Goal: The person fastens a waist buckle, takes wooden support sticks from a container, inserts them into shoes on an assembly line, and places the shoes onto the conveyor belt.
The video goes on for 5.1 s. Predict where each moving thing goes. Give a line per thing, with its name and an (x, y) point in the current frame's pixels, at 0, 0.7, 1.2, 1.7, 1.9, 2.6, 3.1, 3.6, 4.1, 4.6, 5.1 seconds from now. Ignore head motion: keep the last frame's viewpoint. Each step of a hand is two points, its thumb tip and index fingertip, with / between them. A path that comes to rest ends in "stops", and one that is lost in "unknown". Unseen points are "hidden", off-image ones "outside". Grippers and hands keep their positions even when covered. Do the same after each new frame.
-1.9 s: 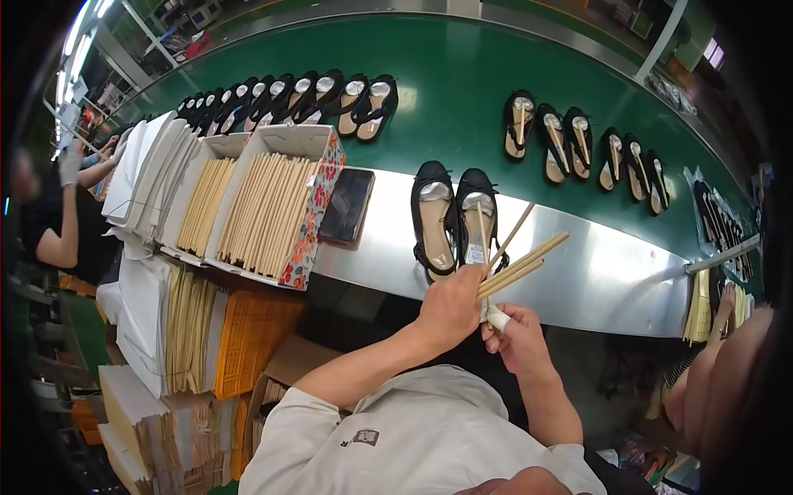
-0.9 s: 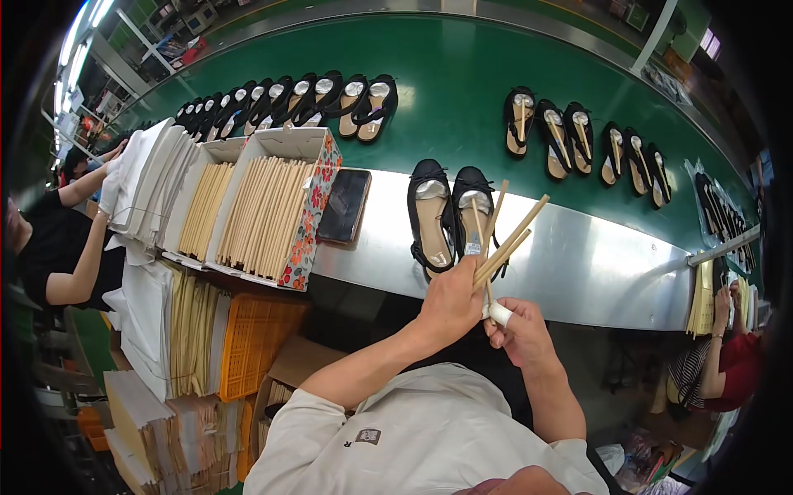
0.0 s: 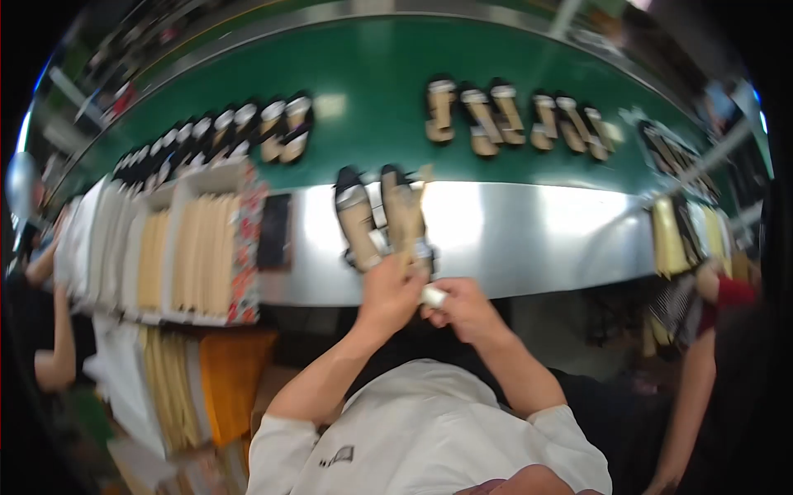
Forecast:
bunch of wooden sticks: (409, 235) (413, 260) (385, 263) (385, 263) (382, 262) (389, 263) (400, 269) (381, 254) (396, 249) (392, 244) (384, 234)
wooden support stick: hidden (418, 245) (415, 240) (407, 239) (401, 243) (408, 236) (398, 229) stops
wooden support stick: hidden hidden hidden hidden hidden hidden hidden (402, 278) (387, 248) (386, 242) (384, 234)
left hand: (421, 272)/(416, 274) (422, 278)/(418, 273) (431, 269)/(435, 265) (432, 273)/(432, 267) (428, 272)/(429, 269) (428, 271)/(427, 269) (427, 275)/(434, 277) (408, 279)/(410, 270) (386, 276)/(382, 263) (388, 276)/(385, 263) (392, 268)/(387, 264)
right hand: (426, 295)/(419, 301) (441, 289)/(443, 273) (442, 286)/(442, 267) (453, 274)/(445, 259) (451, 273)/(440, 264) (445, 272)/(444, 248) (450, 277)/(449, 262) (424, 330)/(420, 327) (410, 302)/(406, 309) (405, 293)/(404, 301) (401, 287)/(400, 292)

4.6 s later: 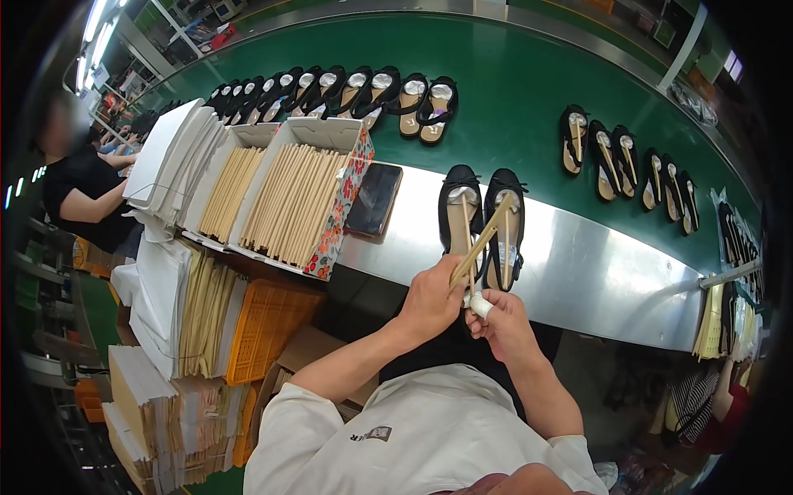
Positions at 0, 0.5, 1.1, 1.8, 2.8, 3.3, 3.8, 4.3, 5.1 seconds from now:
black slingback shoe: (461, 223) (462, 220) (463, 221) (462, 222) (460, 217) (458, 220) (458, 219) (528, 120) (524, 115)
black slingback shoe: (503, 230) (503, 230) (503, 230) (503, 230) (503, 230) (503, 230) (497, 207) (551, 126) (556, 131)
black slingback shoe: (411, 105) (411, 105) (411, 105) (411, 105) (411, 105) (411, 105) (411, 105) (411, 105) (440, 173)
black slingback shoe with purple sticker: (437, 110) (437, 110) (437, 110) (437, 110) (437, 110) (437, 110) (437, 110) (437, 110) (473, 165)
bunch of wooden sticks: (477, 247) (472, 235) (467, 232) (429, 261) (427, 261) (421, 266) (445, 257) (415, 226) (368, 204)
wooden support stick: (507, 245) (507, 245) (507, 245) (507, 245) (507, 245) (507, 245) (498, 197) (528, 164) (555, 132)
wooden support stick: (468, 244) (468, 236) (468, 238) (470, 232) (464, 221) (458, 227) (465, 228) (534, 123) (523, 115)
left hand: (463, 278)/(464, 264) (470, 271)/(463, 266) (469, 269)/(462, 268) (459, 274)/(463, 275) (462, 272)/(460, 266) (452, 269)/(456, 267) (469, 272)/(472, 274) (429, 241)/(437, 239) (379, 228)/(393, 222)
right hand: (474, 300)/(469, 308) (471, 292)/(468, 298) (467, 298)/(463, 298) (480, 284)/(482, 265) (483, 283)/(472, 265) (507, 262)/(497, 241) (489, 233)/(480, 216) (543, 113)/(536, 100) (472, 202)/(479, 195)

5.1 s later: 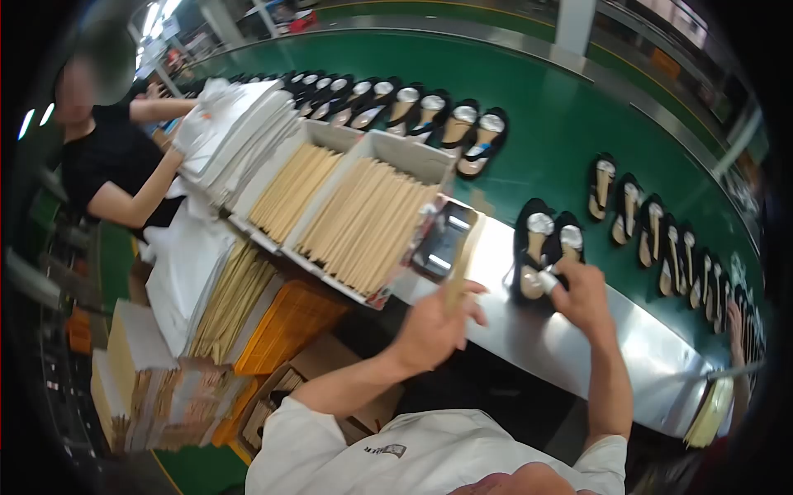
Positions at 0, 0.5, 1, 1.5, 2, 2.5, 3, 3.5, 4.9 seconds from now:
black slingback shoe: (534, 250) (542, 292) (522, 291) stops
black slingback shoe with purple sticker: (567, 251) (582, 309) (556, 302) stops
bunch of wooden sticks: (461, 266) (385, 202) (379, 204) (341, 182) (412, 364) (410, 375) (420, 377) (432, 372) (484, 276)
left hand: (468, 295)/(480, 290) (381, 230)/(371, 227) (379, 242)/(365, 238) (357, 225)/(358, 219) (402, 386)/(397, 383) (396, 395)/(377, 394) (403, 403)/(399, 403) (417, 402)/(411, 401) (416, 391)/(404, 383)
right hand: (549, 280)/(556, 274) (584, 328)/(590, 317) (584, 324)/(580, 316) (627, 312)/(623, 301) (544, 462)/(537, 461) (554, 463)/(548, 459) (551, 453)/(551, 455) (534, 454)/(532, 457) (514, 459)/(512, 463)

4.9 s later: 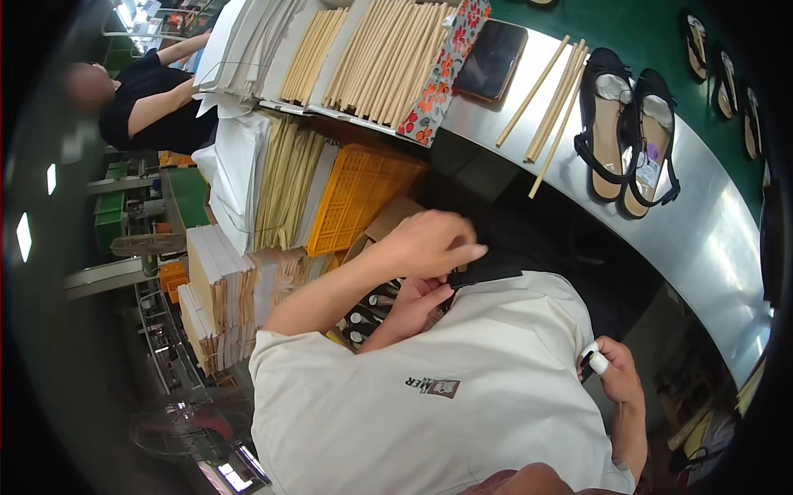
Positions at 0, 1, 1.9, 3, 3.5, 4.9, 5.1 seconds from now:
left hand: (478, 252)/(465, 242) (500, 308)/(503, 284) (539, 326)/(552, 301) (545, 355)/(558, 333) (541, 358)/(570, 326) (536, 357)/(556, 333) (531, 348)/(548, 328)
right hand: (589, 357)/(585, 362) (568, 375)/(577, 353) (593, 365)/(604, 341) (559, 363)/(571, 344) (555, 362)/(570, 340) (562, 375)/(571, 353) (568, 372)/(577, 355)

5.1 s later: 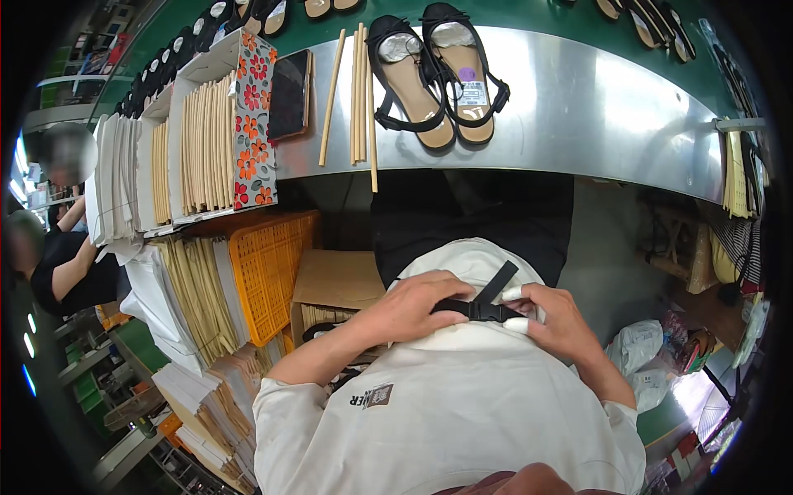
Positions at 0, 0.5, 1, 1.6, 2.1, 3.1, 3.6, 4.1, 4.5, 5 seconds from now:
bunch of wooden sticks: (358, 98) (358, 98) (354, 81) (314, 63) (332, 93) (352, 83) (152, 126) (221, 125) (169, 129) (418, 96)
left hand: (461, 320)/(466, 293) (419, 281)/(424, 262) (372, 132)/(333, 103) (315, 114)/(312, 103) (372, 120)/(376, 108) (366, 122)/(369, 102) (166, 150)/(172, 158) (223, 159)/(216, 165) (188, 154)/(189, 159) (441, 132)/(448, 122)
right hand: (515, 319)/(514, 298) (552, 248)/(545, 242) (533, 99)/(525, 83) (536, 108)/(529, 93) (525, 164)/(514, 154) (489, 197)/(482, 191) (519, 129)/(513, 127) (514, 131)/(510, 132) (519, 130)/(511, 126) (470, 213)/(461, 202)

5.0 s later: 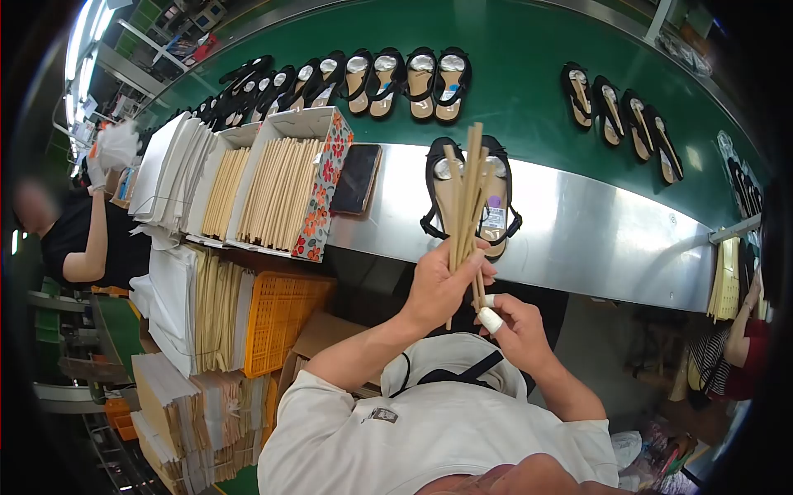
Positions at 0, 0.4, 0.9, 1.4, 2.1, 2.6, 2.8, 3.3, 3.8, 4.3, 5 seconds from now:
black slingback shoe with purple sticker: (493, 198) (493, 198) (488, 192) (487, 190) (481, 190) stops
bunch of wooden sticks: (465, 217) (456, 206) (522, 221) (508, 211) (485, 200) (488, 199) (461, 221) (443, 219) (448, 219) (444, 221) (440, 222)
wooden support stick: (478, 266) (498, 215) (497, 222) (486, 211) (488, 223) (487, 222) (487, 222) (480, 203) (480, 197) (476, 197) (475, 201)
left hand: (478, 253)/(484, 245) (482, 241)/(489, 232) (483, 256)/(490, 237) (484, 250)/(485, 235) (488, 241)/(482, 242) (487, 234)/(482, 240) (477, 246)/(477, 246) (482, 236)/(487, 237) (483, 243)/(483, 241) (477, 242)/(478, 244) (476, 242)/(484, 245)
right hand: (483, 317)/(477, 307) (502, 299)/(495, 296) (506, 286)/(498, 289) (497, 273)/(492, 279) (490, 265)/(485, 269) (495, 257)/(497, 254) (492, 261)/(494, 248) (489, 255)/(490, 237) (504, 251)/(495, 235) (499, 255)/(490, 238) (491, 243)/(496, 220)

